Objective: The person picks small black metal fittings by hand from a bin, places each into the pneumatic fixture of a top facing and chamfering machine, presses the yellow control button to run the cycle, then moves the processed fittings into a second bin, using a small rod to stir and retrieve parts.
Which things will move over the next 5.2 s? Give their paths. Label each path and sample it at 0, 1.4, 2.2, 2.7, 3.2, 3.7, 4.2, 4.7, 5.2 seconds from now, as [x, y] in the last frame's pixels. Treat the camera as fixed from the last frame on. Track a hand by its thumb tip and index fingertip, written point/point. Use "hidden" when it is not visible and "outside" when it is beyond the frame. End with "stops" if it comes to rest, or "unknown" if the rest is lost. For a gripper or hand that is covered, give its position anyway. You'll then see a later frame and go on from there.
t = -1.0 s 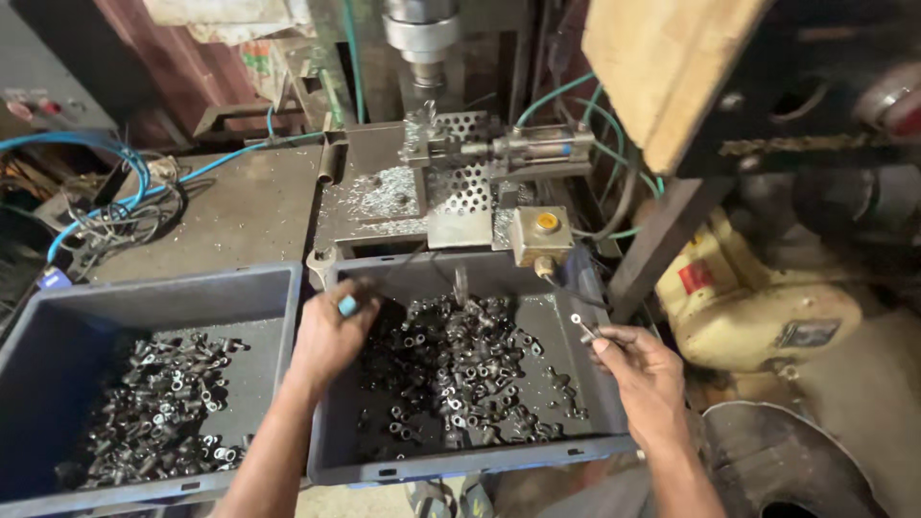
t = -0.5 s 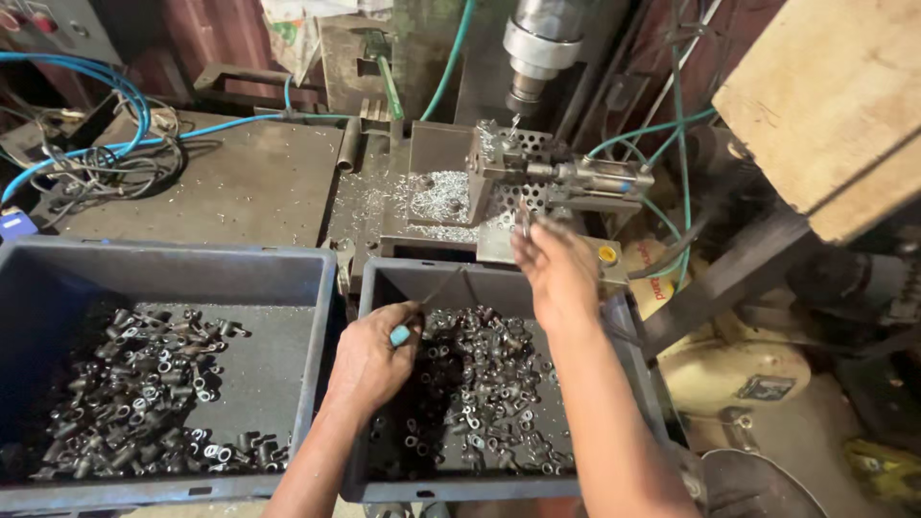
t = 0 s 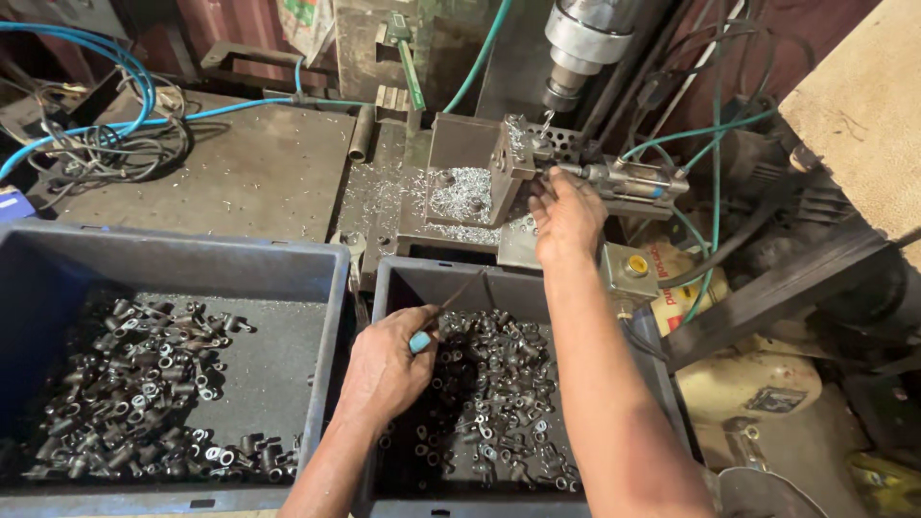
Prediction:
thin metal rod with blue handle: [446, 308] [190, 295] [178, 302] [170, 306] [507, 352] [516, 359] [479, 365] [436, 401] [434, 391]
small black metal fitting: hidden hidden hidden hidden [562, 424] [560, 425] [553, 426] [624, 391] [691, 382]
left hand: [431, 334]/[434, 313] [192, 348]/[195, 330] [175, 387]/[165, 397] [218, 349]/[195, 348] [530, 407]/[510, 407] [532, 414]/[520, 419] [483, 422]/[477, 406] [427, 446]/[430, 384] [433, 403]/[438, 376]
right hand: [554, 172]/[557, 173] [536, 430]/[542, 400] [540, 434]/[547, 404] [540, 427]/[547, 398] [541, 436]/[547, 398] [537, 445]/[536, 418] [544, 440]/[541, 415] [630, 404]/[633, 379] [684, 391]/[688, 375]

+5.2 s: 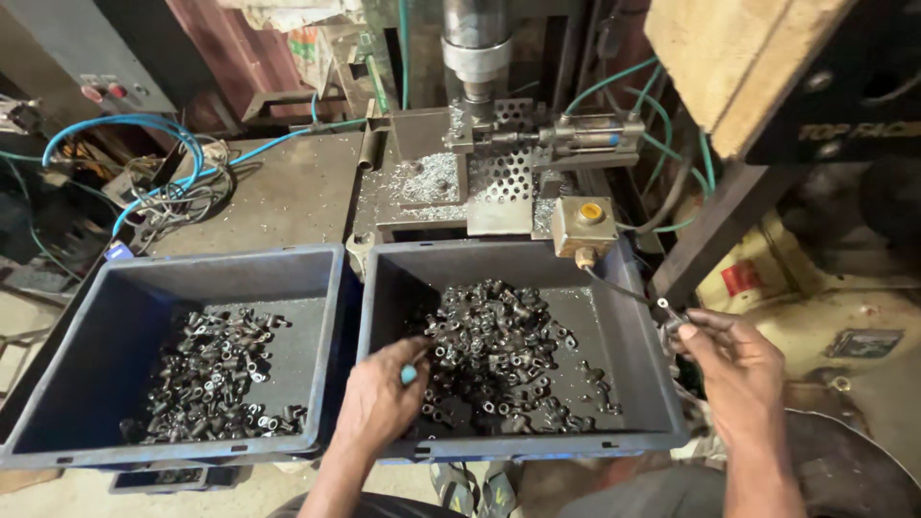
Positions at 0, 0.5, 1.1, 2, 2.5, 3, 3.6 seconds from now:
thin metal rod with blue handle: [423, 353] [447, 169] [424, 178] [428, 279] [425, 276] [423, 274] [277, 266]
small black metal fitting: [672, 317] [624, 320] [623, 319] [503, 153] [486, 135] stops
left hand: [423, 362]/[426, 339] [431, 181]/[441, 167] [432, 198]/[430, 187] [414, 301]/[418, 285] [413, 296]/[414, 278] [414, 297]/[415, 278] [284, 294]/[281, 278]
right hand: [686, 331]/[690, 314] [633, 336]/[632, 323] [631, 337]/[629, 323] [524, 146]/[530, 149] [513, 152]/[514, 145] [579, 227]/[602, 204] [532, 380]/[539, 346]

